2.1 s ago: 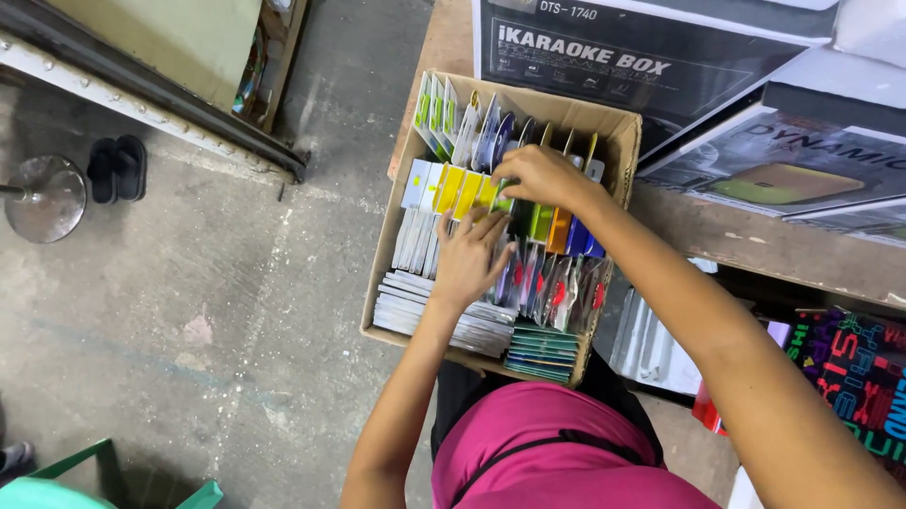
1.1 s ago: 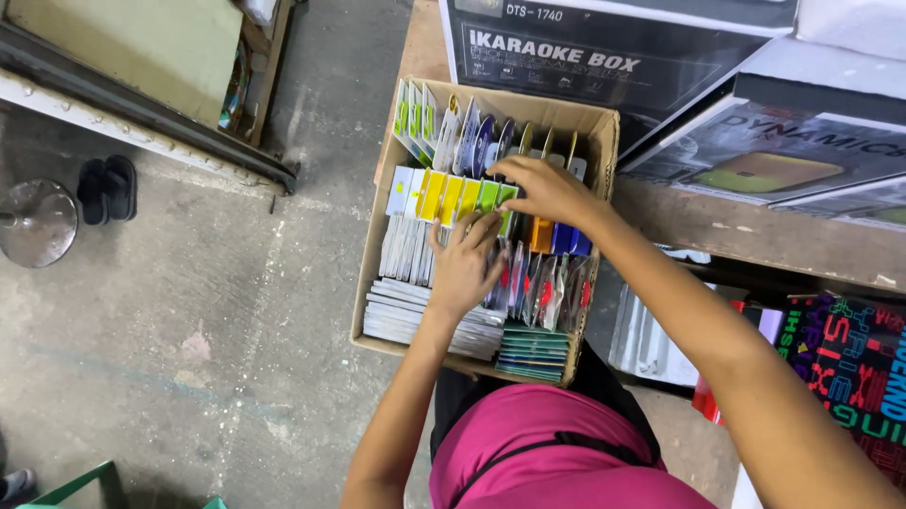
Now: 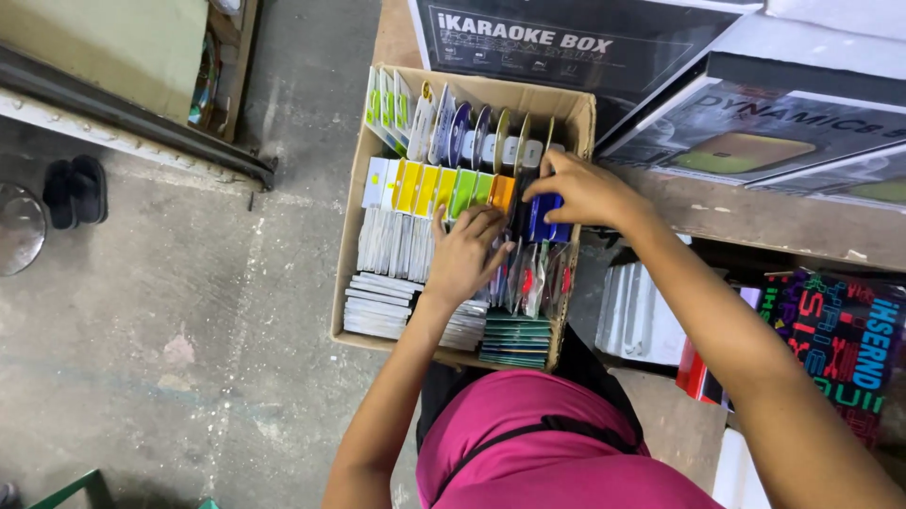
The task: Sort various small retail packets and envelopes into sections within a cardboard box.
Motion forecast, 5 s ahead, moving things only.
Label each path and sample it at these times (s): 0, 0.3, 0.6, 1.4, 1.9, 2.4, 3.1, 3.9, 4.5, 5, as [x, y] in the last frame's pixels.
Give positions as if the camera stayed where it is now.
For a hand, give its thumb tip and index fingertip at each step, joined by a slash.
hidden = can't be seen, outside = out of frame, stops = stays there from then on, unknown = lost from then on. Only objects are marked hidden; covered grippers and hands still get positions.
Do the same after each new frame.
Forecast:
blue packet: [541, 216] [523, 207] stops
blue packet: [559, 230] [559, 230] [559, 230] [539, 213] stops
left hand: [510, 244]/[504, 217] [507, 246]/[500, 217] [523, 254]/[517, 220] [523, 252]/[517, 222] [541, 255]/[538, 223] [523, 241]/[530, 214] [375, 283]/[375, 267] [376, 282]/[369, 263] [369, 198]/[357, 184] [370, 136]/[368, 126]
right hand: [546, 218]/[526, 197] [519, 213]/[515, 194] [518, 209]/[505, 190] [536, 239]/[529, 203] [559, 207]/[558, 173] [557, 249]/[575, 227] [533, 262]/[556, 214] [531, 257]/[553, 216] stops

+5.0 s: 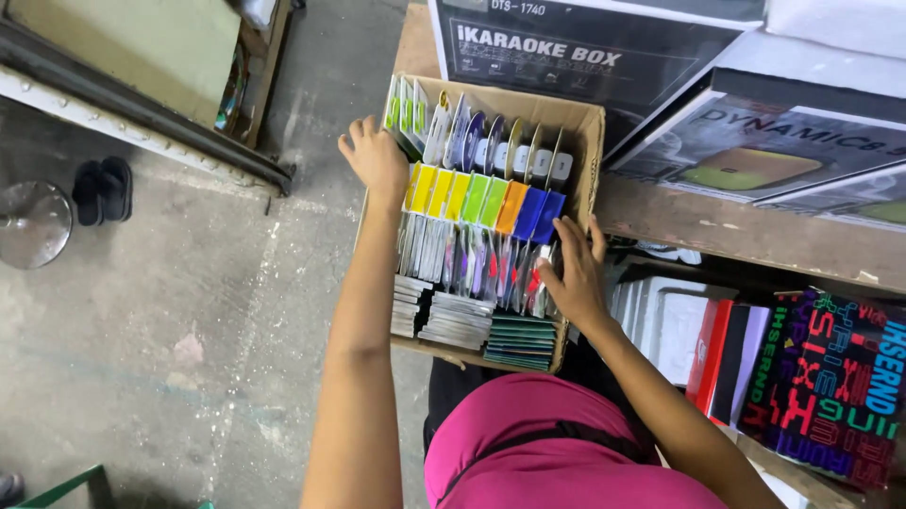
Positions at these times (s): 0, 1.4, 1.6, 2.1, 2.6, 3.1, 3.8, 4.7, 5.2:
clear packet with pink item: hidden [575, 170] [579, 168] [573, 170] [571, 208] hidden hidden hidden hidden
left hand: [387, 143]/[385, 133] [551, 190]/[547, 191] [558, 199]/[552, 199] [541, 193]/[535, 196] [563, 241]/[556, 237] [538, 230]/[562, 182] [548, 234]/[559, 182] [549, 293]/[534, 272] [533, 287]/[525, 277]
right hand: [540, 261]/[560, 221] [505, 278]/[520, 236] [506, 276]/[526, 233] [581, 234]/[599, 221] [584, 249]/[586, 196] [559, 254]/[574, 174] [570, 225]/[570, 182] [567, 286]/[582, 288] [569, 288]/[576, 290]

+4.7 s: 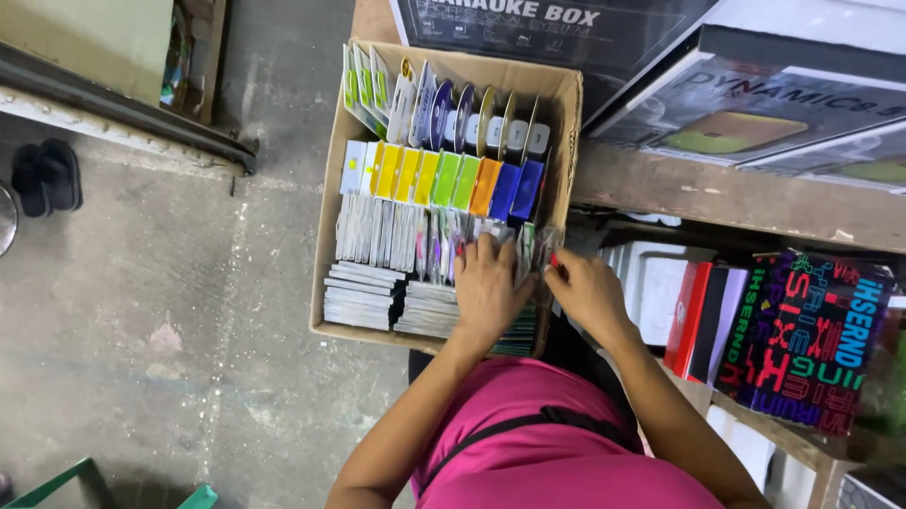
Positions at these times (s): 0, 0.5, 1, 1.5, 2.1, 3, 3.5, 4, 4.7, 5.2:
left hand: [527, 277]/[511, 255] [509, 271]/[502, 261] [529, 275]/[516, 260] [519, 280]/[514, 269] [527, 281]/[517, 272] [511, 270]/[508, 255] [520, 284]/[513, 259] [496, 268]/[489, 257] [517, 271]/[505, 264] [513, 278]/[513, 269]
right hand: [545, 268]/[561, 269] [548, 270]/[555, 272] [543, 272]/[553, 274] [534, 280]/[529, 262] [537, 278]/[523, 262] [545, 268]/[546, 265] [527, 253]/[543, 258] [530, 255]/[546, 261] [528, 253]/[545, 262] [524, 248]/[541, 257]

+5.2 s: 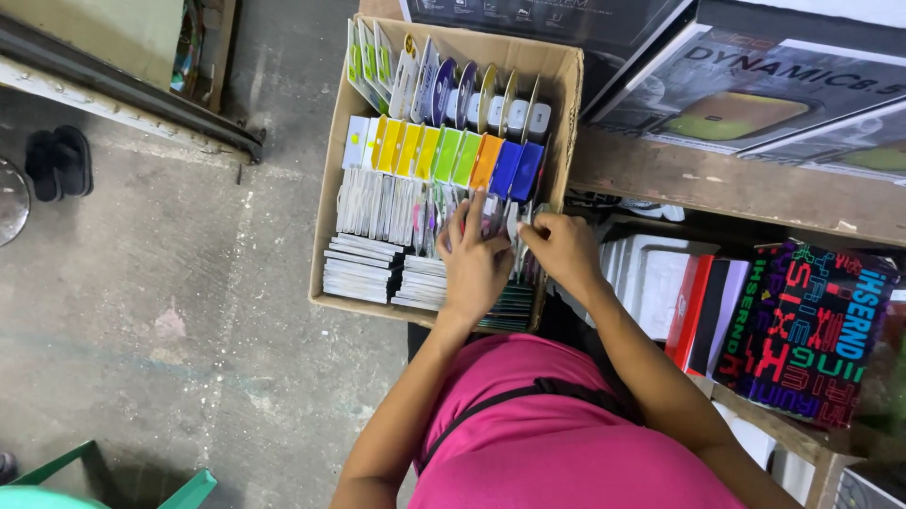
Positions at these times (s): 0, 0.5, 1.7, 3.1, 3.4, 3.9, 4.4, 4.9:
left hand: [509, 258]/[510, 249] [500, 250]/[495, 247] [486, 251]/[477, 228] [473, 253]/[462, 233] [478, 263]/[449, 220] [475, 257]/[475, 238] [477, 264]/[472, 243] [484, 264]/[476, 263]
right hand: [521, 228]/[537, 238] [517, 232]/[537, 241] [519, 235]/[522, 230] [506, 246]/[500, 233] [506, 247]/[496, 234] [501, 238]/[480, 201] [500, 238]/[493, 226] [497, 225]/[490, 220]

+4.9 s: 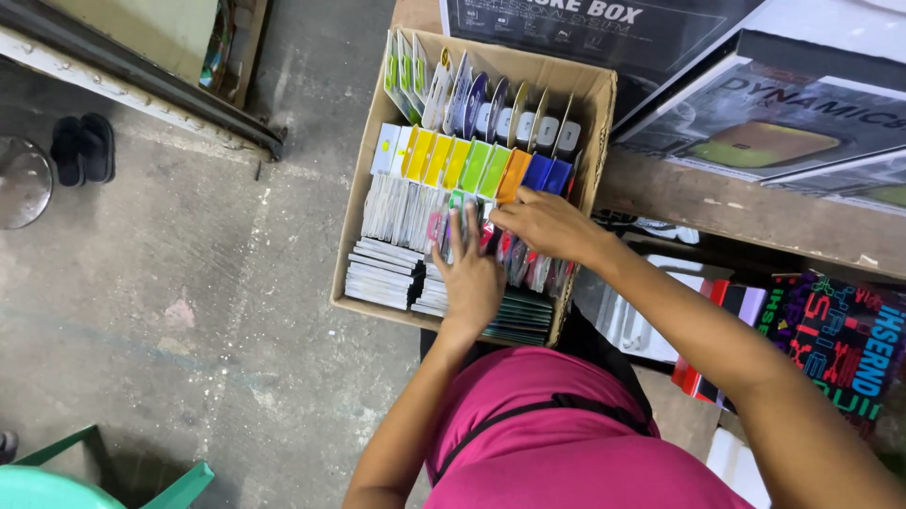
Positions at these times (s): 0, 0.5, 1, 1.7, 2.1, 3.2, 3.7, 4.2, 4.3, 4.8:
left hand: [498, 268]/[489, 267] [502, 271]/[494, 264] [504, 260]/[485, 232] [489, 263]/[473, 251] [494, 262]/[469, 256] [469, 270]/[466, 261] [456, 267]/[451, 259] [442, 254]/[423, 233] [441, 254]/[426, 239] [421, 250]/[417, 240]
right hand: [514, 230]/[508, 224] [517, 232]/[515, 220] [502, 228]/[497, 210] [497, 234]/[485, 207] [503, 239]/[485, 233] [495, 248]/[491, 230] [488, 229]/[477, 208] [485, 233]/[476, 225] [482, 235]/[470, 226] [463, 245]/[442, 209]

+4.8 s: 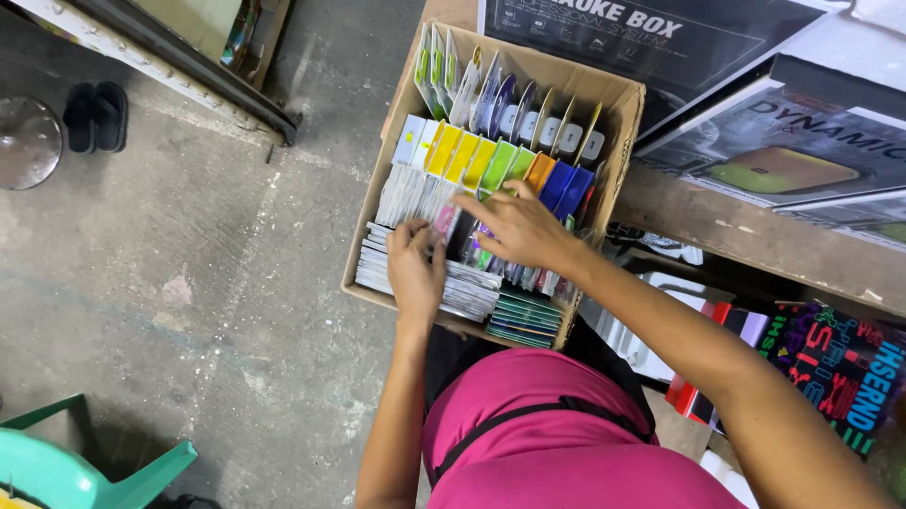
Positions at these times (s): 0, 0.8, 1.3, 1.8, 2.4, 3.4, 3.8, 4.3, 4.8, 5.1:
flat grey packet: hidden hidden hidden hidden hidden hidden hidden [414, 260] [421, 264] [299, 231]
left hand: [439, 242]/[435, 231] [457, 243]/[404, 210] [455, 247]/[390, 203] [451, 252]/[390, 178] [445, 246]/[373, 177] [384, 252]/[361, 226] [421, 263]/[383, 231] [422, 273]/[396, 241] [411, 272]/[401, 257] [257, 248]/[229, 252]
right hand: [480, 240]/[463, 202] [465, 236]/[469, 220] [452, 206]/[416, 182] [454, 223]/[378, 208] [448, 213]/[400, 206] [433, 250]/[398, 202] [418, 244]/[394, 197] [430, 222]/[402, 198] [431, 215]/[396, 184] [437, 214]/[397, 183]

